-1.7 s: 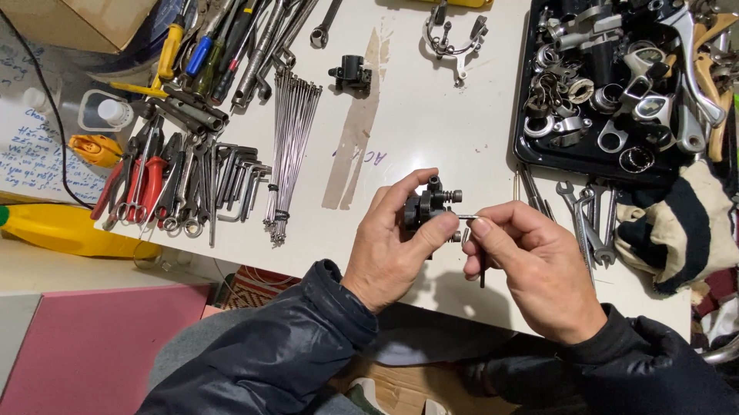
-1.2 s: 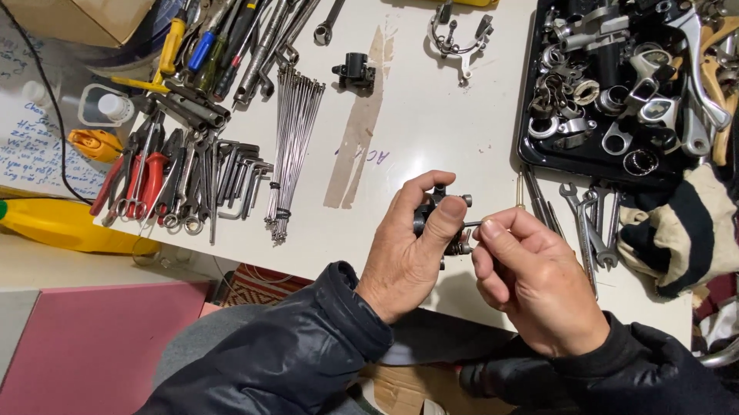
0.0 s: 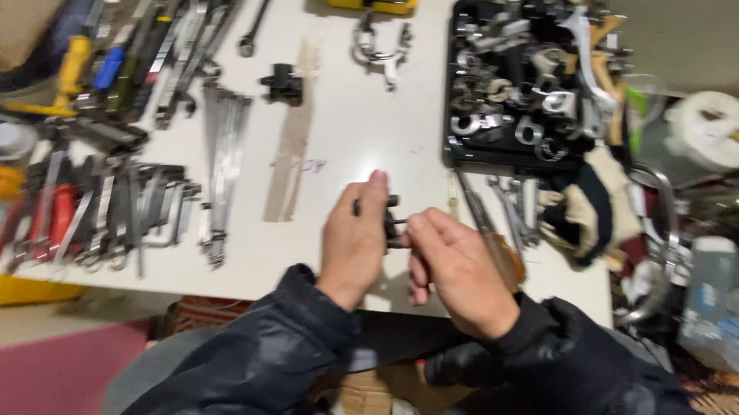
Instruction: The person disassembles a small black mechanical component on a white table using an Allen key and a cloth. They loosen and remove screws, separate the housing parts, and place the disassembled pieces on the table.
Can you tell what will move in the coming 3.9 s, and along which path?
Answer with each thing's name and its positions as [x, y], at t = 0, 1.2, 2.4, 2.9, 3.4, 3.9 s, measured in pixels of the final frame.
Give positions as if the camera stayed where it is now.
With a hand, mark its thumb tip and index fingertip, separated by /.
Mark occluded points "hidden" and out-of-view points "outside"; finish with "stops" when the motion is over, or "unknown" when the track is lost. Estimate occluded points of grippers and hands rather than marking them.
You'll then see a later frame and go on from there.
black disc brake caliper: [385, 221] [367, 205] [395, 223] [410, 209] [404, 207] [402, 210]
dark Allen key: [403, 222] hidden [444, 212] [459, 206] [452, 206] [449, 215]
black and cream cloth: [591, 210] [688, 173] [329, 260] [342, 255] [363, 273] [378, 267]
left hand: [379, 177]/[393, 207] [355, 170]/[376, 189] [368, 179]/[375, 244] [344, 183]/[353, 197] [368, 221]/[375, 179] [361, 189]/[403, 185]
right hand: [411, 220]/[405, 249] outside [409, 227]/[411, 232] [425, 218]/[419, 213] [425, 212]/[407, 220] [415, 205]/[437, 248]

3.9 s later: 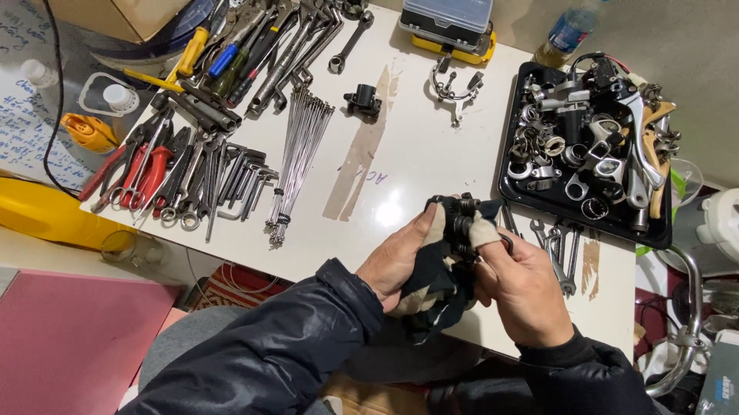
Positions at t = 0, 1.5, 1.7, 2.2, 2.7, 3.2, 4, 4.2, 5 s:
black disc brake caliper: [462, 228] [453, 225] [455, 227] [460, 224] [451, 235] [447, 238] [444, 273] [434, 254] [428, 234]
dark Allen key: [507, 241] [474, 232] [473, 234] [474, 237] [462, 244] [462, 247] [464, 280] [455, 268] [468, 240]
black and cream cloth: [439, 271] [437, 263] [441, 265] [445, 266] [430, 273] [431, 276] [403, 324] [401, 303] [406, 275]
left hand: [431, 203]/[462, 208] [434, 189]/[461, 193] [440, 189]/[463, 196] [447, 216]/[444, 192] [436, 202]/[456, 204] [435, 192]/[454, 212] [445, 227]/[447, 256] [436, 200]/[451, 238] [416, 184]/[407, 227]
right hand: [477, 226]/[489, 268] [487, 232]/[478, 250] [483, 233]/[477, 250] [485, 244]/[473, 250] [469, 251]/[464, 246] [470, 250]/[473, 291] [453, 295]/[483, 291] [453, 277]/[463, 271] [510, 233]/[487, 236]

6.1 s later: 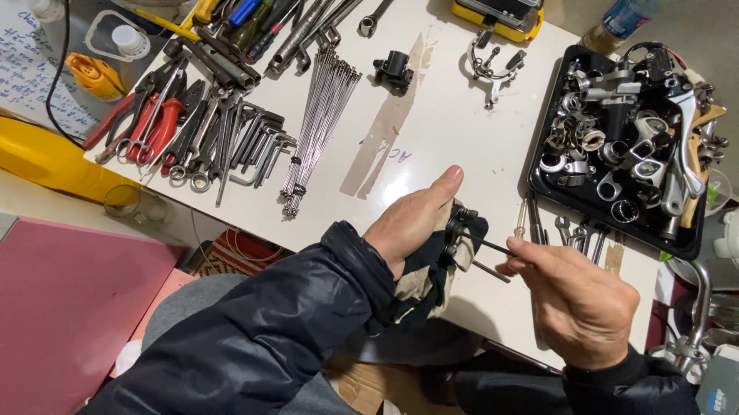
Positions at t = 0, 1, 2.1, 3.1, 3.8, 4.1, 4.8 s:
black disc brake caliper: [456, 227] [454, 209] [457, 216] [451, 216] [452, 221] [458, 222] [473, 222]
dark Allen key: [495, 247] [484, 238] [480, 239] [482, 242] [469, 251] [469, 244] [495, 247]
black and cream cloth: [430, 271] [423, 252] [425, 254] [415, 247] [417, 249] [426, 251] [431, 253]
left hand: [456, 164]/[469, 221] [452, 155]/[449, 198] [461, 178]/[445, 204] [462, 165]/[455, 200] [471, 186]/[444, 219] [472, 189]/[455, 220] [476, 196]/[480, 188]
right hand: [510, 261]/[512, 243] [506, 269]/[495, 247] [487, 254]/[487, 243] [496, 269]/[502, 253] [486, 262]/[487, 267] [499, 263]/[483, 256] [507, 257]/[492, 237]

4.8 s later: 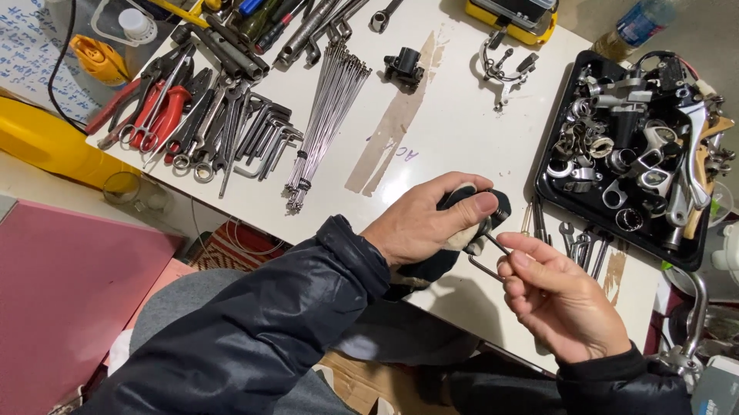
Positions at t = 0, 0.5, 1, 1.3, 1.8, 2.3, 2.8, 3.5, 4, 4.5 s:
black disc brake caliper: [485, 224] [463, 233] [468, 216] [472, 221] [462, 214] [475, 221] [471, 223] [475, 225] [479, 232] [472, 228]
dark Allen key: [503, 250] [489, 254] [510, 253] [487, 258] [487, 250] [495, 253] [482, 256] [481, 260] [484, 271] [486, 283]
black and cream cloth: [441, 254] [426, 276] [433, 260] [432, 267] [433, 258] [441, 260] [436, 263] [447, 240] [458, 235] [451, 229]
left hand: [491, 197]/[493, 190] [482, 225]/[468, 231] [483, 211]/[483, 203] [484, 224]/[479, 215] [474, 206]/[474, 193] [487, 222]/[493, 199] [472, 230]/[472, 209] [474, 240]/[473, 210] [478, 246]/[480, 220] [472, 245]/[471, 218]
right hand: [515, 260]/[500, 239] [491, 266]/[503, 253] [547, 267]/[511, 242] [500, 276]/[490, 255] [498, 270]/[488, 265] [514, 264]/[486, 268] [487, 276]/[484, 258] [491, 264]/[494, 275] [474, 274]/[484, 294] [465, 268]/[471, 279]

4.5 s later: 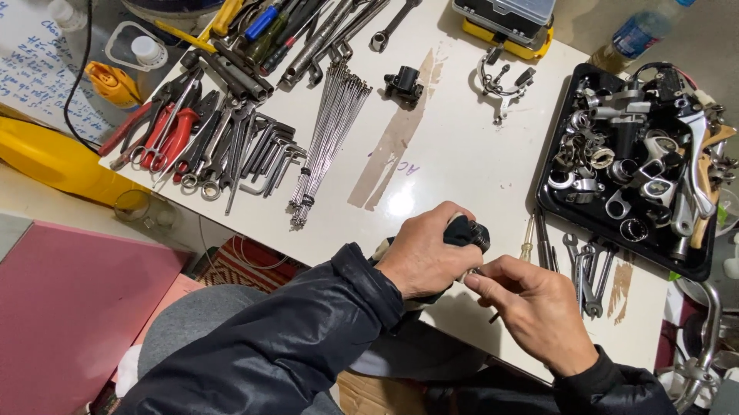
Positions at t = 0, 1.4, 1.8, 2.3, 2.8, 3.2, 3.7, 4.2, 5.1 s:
black disc brake caliper: [473, 241] [461, 247] [457, 246] [467, 245] [459, 244] [464, 245] [459, 242] stops
dark Allen key: [488, 295] [474, 267] [473, 263] [475, 267] [470, 267] [472, 268] [471, 263] [471, 268] [468, 263]
black and cream cloth: [453, 242] [427, 285] stops
left hand: [473, 258]/[472, 230] [474, 253]/[465, 240] [466, 248]/[457, 233] [479, 252]/[464, 224] [463, 251]/[454, 229] [471, 253]/[455, 228] [462, 247]/[451, 225] [466, 254]/[458, 241] [466, 245]/[451, 228]
right hand: [468, 281]/[474, 292] [475, 271]/[485, 286] [467, 269]/[470, 268] [484, 278]/[480, 287] [475, 278]/[474, 280] [479, 279]/[478, 283] [462, 270]/[469, 270] [477, 273]/[478, 286] [467, 272]/[473, 271]

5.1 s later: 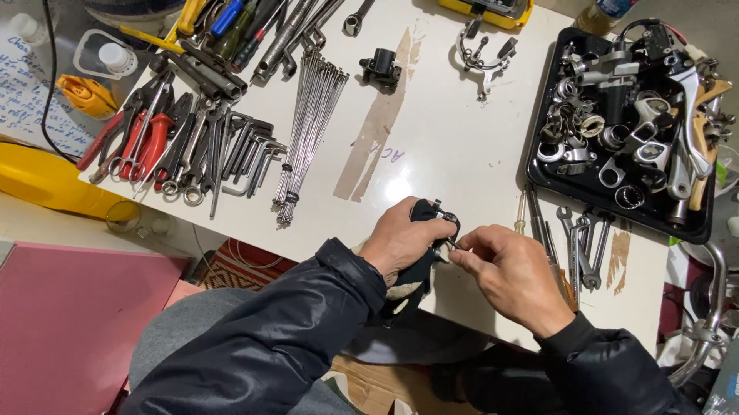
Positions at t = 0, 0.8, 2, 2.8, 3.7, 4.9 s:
black disc brake caliper: [443, 228] [445, 232] [439, 229] [438, 228] [438, 228] [426, 223]
small dark screw: hidden hidden [446, 238] [447, 237] [450, 231] [473, 216]
left hand: [450, 229]/[437, 211] [450, 235]/[439, 217] [455, 223]/[447, 218] [459, 219]/[446, 217] [457, 219]/[441, 213] [441, 215]/[422, 212]
right hand: [455, 256]/[461, 253] [462, 257]/[464, 263] [461, 255]/[465, 252] [454, 242]/[445, 244] [453, 233]/[450, 228] [481, 218]/[479, 220]

